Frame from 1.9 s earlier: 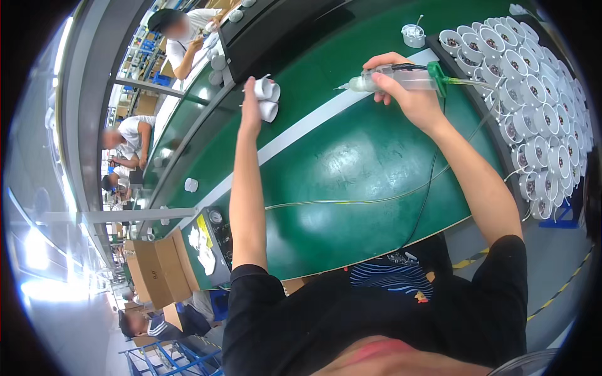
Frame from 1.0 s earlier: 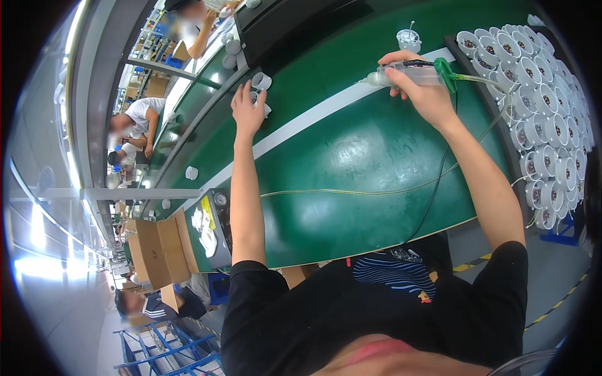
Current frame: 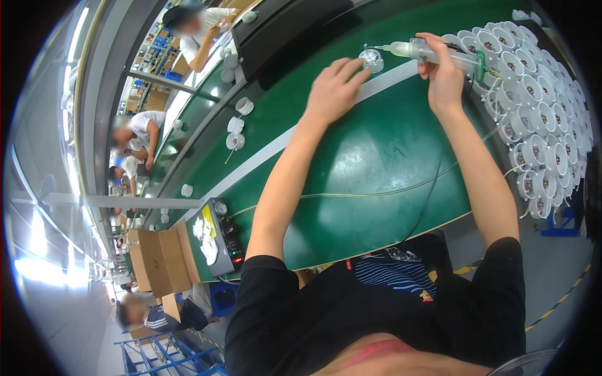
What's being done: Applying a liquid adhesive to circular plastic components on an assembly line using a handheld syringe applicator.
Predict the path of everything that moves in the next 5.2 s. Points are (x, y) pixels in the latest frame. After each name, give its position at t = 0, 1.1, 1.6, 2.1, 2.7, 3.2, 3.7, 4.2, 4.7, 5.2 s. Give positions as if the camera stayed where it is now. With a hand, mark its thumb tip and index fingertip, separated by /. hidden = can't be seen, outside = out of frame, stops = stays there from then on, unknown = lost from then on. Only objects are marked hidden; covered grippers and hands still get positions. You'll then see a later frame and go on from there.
clear adhesive syringe with green cap: (436, 55) (401, 85) (400, 89) (399, 90) (383, 87) (365, 84) (366, 82) (365, 87) (367, 84) (368, 83)
white round plastic housing: (371, 61) (319, 103) (318, 106) (324, 104) (240, 116) stops
left hand: (357, 85)/(368, 72) (354, 121)/(344, 97) (354, 120)/(345, 95) (355, 120)/(348, 95) (361, 111)/(351, 80) (343, 101)/(336, 83) stops
right hand: (431, 40)/(416, 36) (380, 82)/(373, 80) (378, 87)/(372, 83) (374, 91)/(370, 86) (365, 98)/(364, 84) (355, 333)/(351, 330) (355, 336)/(349, 324) (337, 326)/(342, 322) stops

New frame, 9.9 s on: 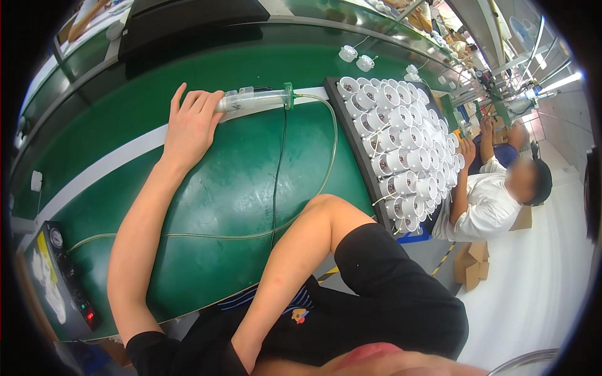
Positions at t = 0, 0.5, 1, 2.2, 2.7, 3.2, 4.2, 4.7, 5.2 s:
clear adhesive syringe with green cap: (254, 100) (256, 100) (255, 101) (256, 101) (255, 100) (246, 81) (333, 86) (339, 82) (297, 108)
pair of white round housings: (357, 58) (357, 58) (357, 58) (357, 58) (357, 58) (357, 58) (357, 58) (353, 59) (248, 105)
left hand: (217, 112)/(220, 94) (220, 111)/(222, 94) (220, 113)/(222, 95) (220, 113)/(221, 96) (220, 113)/(222, 95) (214, 102)/(213, 85) (264, 80)/(266, 40) (288, 76)/(283, 56) (199, 90)/(229, 99)
right hand: (235, 374)/(229, 371) (232, 371)/(227, 369) (234, 373)/(230, 370) (231, 371)/(228, 370) (233, 370)/(230, 368) (205, 237)/(197, 242) (333, 68)/(321, 63) (345, 71)/(333, 65) (281, 98)/(272, 87)

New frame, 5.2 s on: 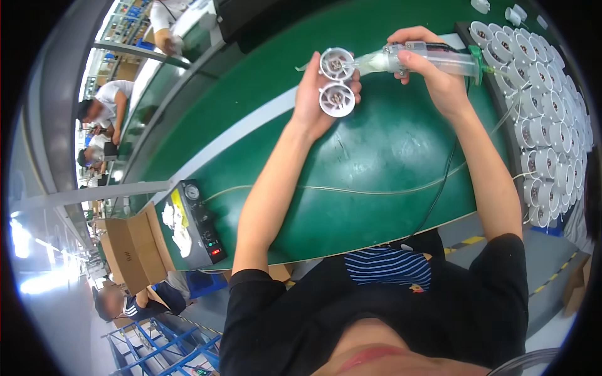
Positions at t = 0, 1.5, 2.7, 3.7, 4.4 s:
clear adhesive syringe with green cap: (423, 62) (432, 70) (418, 77) (429, 59) (416, 79)
pair of white round housings: (337, 82) (322, 86) (289, 69) (208, 99) (214, 99)
left hand: (316, 53)/(351, 57) (323, 54)/(361, 63) (284, 45)/(321, 48) (278, 63)/(276, 59) (293, 58)/(292, 47)
right hand: (402, 52)/(391, 41) (413, 63)/(403, 49) (398, 79)/(394, 60) (419, 52)/(411, 44) (391, 79)/(388, 67)

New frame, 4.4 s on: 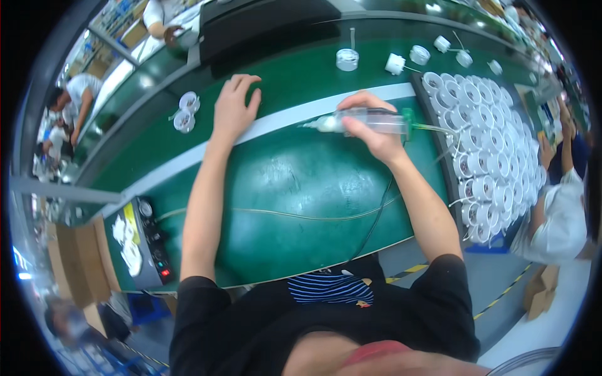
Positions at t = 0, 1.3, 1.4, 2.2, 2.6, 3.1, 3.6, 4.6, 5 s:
clear adhesive syringe with green cap: (365, 122) (417, 97) (408, 93) (368, 116) (367, 117) (366, 120) (370, 120) (360, 121) (360, 121)
white round plastic housing: (395, 64) (395, 64) (395, 64) (303, 115) (305, 115) (306, 115) (192, 122) stops
white round plastic housing: (347, 60) (376, 70) (340, 83) (282, 129) (282, 129) (282, 130) (281, 128) (293, 128) (294, 126)
left hand: (259, 94)/(260, 83) (355, 77)/(356, 68) (327, 89)/(322, 82) (304, 133)/(296, 103) (305, 134)/(296, 104) (303, 131)/(294, 103) (283, 113)/(286, 114) (297, 146)/(300, 113) (299, 146)/(301, 114)
right hand: (343, 121)/(342, 110) (420, 82)/(405, 73) (413, 78)/(397, 72) (346, 110)/(345, 101) (347, 111)/(344, 100) (344, 115)/(343, 103) (352, 111)/(346, 99) (332, 118)/(334, 108) (332, 118)/(334, 108)

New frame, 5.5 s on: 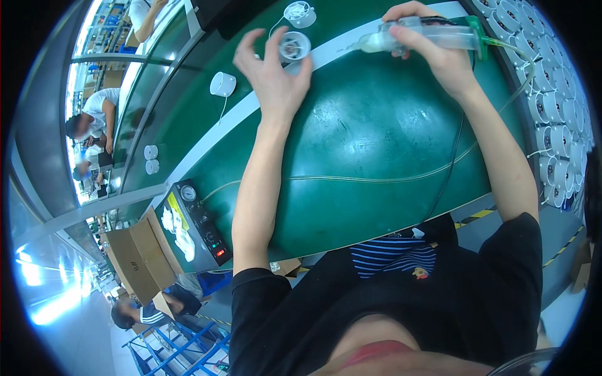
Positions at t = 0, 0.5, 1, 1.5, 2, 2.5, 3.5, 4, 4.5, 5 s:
clear adhesive syringe with green cap: (423, 38) (424, 34) (436, 37) (428, 36) (417, 43) (418, 46) (414, 44) (417, 42) (421, 40) (416, 47)
white round plastic housing: (293, 48) (238, 50) stops
white round plastic housing: (300, 14) (273, 41) (321, 61) (315, 69) (329, 60) (332, 64) (179, 78) stops
white round plastic housing: hidden hidden (275, 5) (275, 5) (275, 5) (275, 5) (275, 5) (249, 45) (338, 57) (336, 61)
left hand: (308, 56)/(288, 31) (291, 47)/(269, 23) (359, 72)/(334, 37) (363, 80)/(341, 42) (347, 85)/(334, 47) (348, 86)/(337, 46) (268, 44)/(259, 31) (262, 47)/(239, 44) (345, 78)/(328, 41) (347, 82)/(333, 46)
right hand: (391, 31)/(386, 23) (397, 25)/(393, 19) (431, 28)/(418, 15) (410, 31)/(401, 21) (384, 40)/(377, 30) (378, 45)/(377, 33) (388, 37)/(378, 30) (390, 36)/(381, 29) (393, 33)/(383, 25) (384, 47)/(379, 36)

